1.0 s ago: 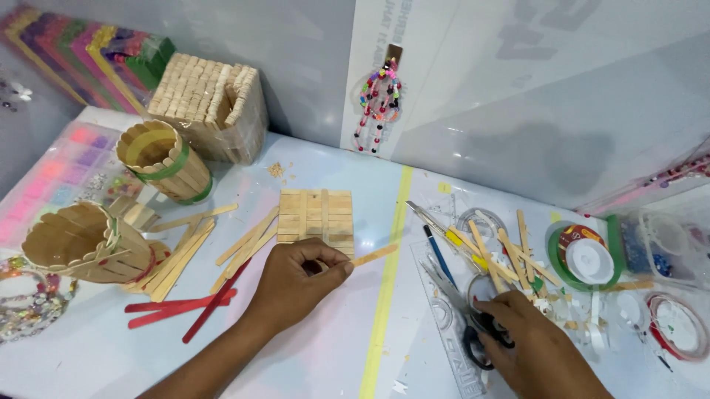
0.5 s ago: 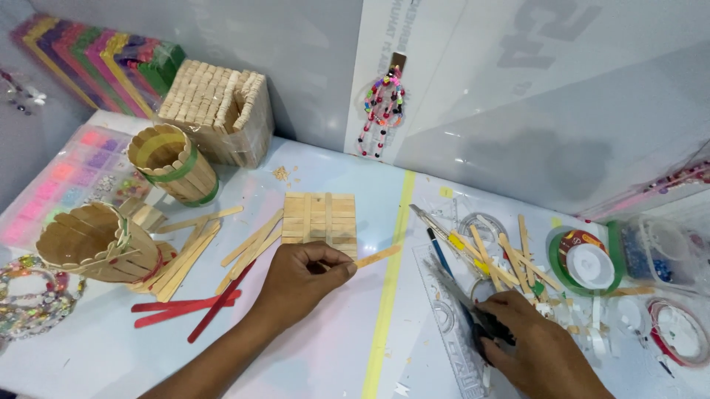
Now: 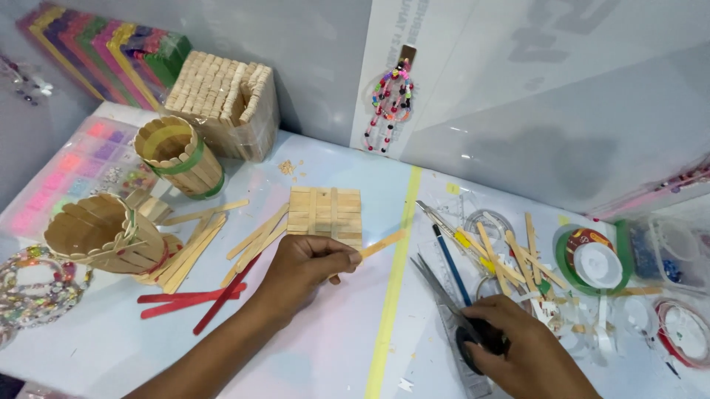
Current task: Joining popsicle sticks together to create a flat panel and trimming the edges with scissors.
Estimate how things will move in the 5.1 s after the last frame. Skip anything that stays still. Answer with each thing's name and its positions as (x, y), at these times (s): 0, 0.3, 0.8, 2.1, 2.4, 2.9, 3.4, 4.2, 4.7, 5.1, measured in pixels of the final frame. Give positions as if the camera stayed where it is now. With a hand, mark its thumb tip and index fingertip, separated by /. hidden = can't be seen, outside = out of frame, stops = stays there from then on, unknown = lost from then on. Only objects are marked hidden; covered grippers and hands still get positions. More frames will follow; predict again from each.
black-handled scissors: (455, 311) (449, 309) (450, 296) (408, 264) stops
plain wooden popsicle stick: (373, 248) (372, 245) (394, 259) (391, 277) (399, 277) (398, 278) (393, 276) (389, 280) (410, 273) (406, 280)
left hand: (355, 263)/(359, 259) (353, 266)/(357, 261) (377, 274)/(380, 267) (375, 286)/(382, 260) (397, 283)/(406, 270) (397, 279)/(404, 272) (390, 279)/(400, 269) (379, 295)/(364, 310) (389, 294)/(390, 310) (390, 299)/(394, 307)
right hand: (469, 347)/(459, 314) (460, 346)/(455, 315) (456, 315)/(455, 285) (383, 287)/(384, 287) (393, 289)/(402, 299) (391, 288)/(402, 302) (386, 287)/(391, 293) (383, 288)/(383, 288) (398, 282)/(399, 291) (415, 269)/(415, 275)

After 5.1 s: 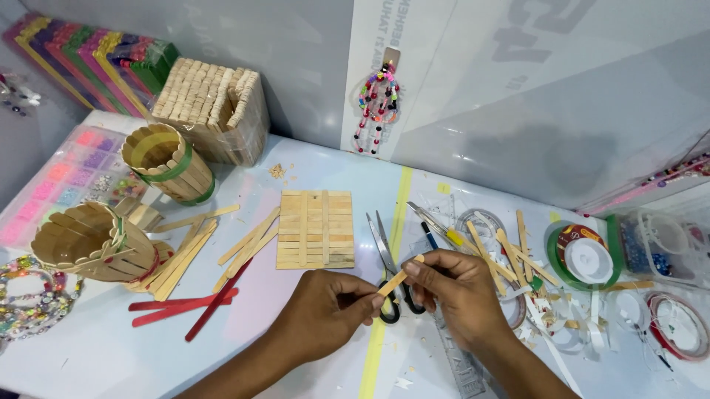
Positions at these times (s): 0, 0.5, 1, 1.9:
plain wooden popsicle stick: (397, 279) (388, 287) (383, 286) (376, 273)
left hand: (381, 298)/(386, 306) (387, 296)/(388, 308) (373, 295)/(377, 306) (362, 286)/(368, 293)
right hand: (406, 268)/(406, 274) (392, 282)/(393, 289) (401, 273)/(398, 274) (397, 275)/(393, 262)

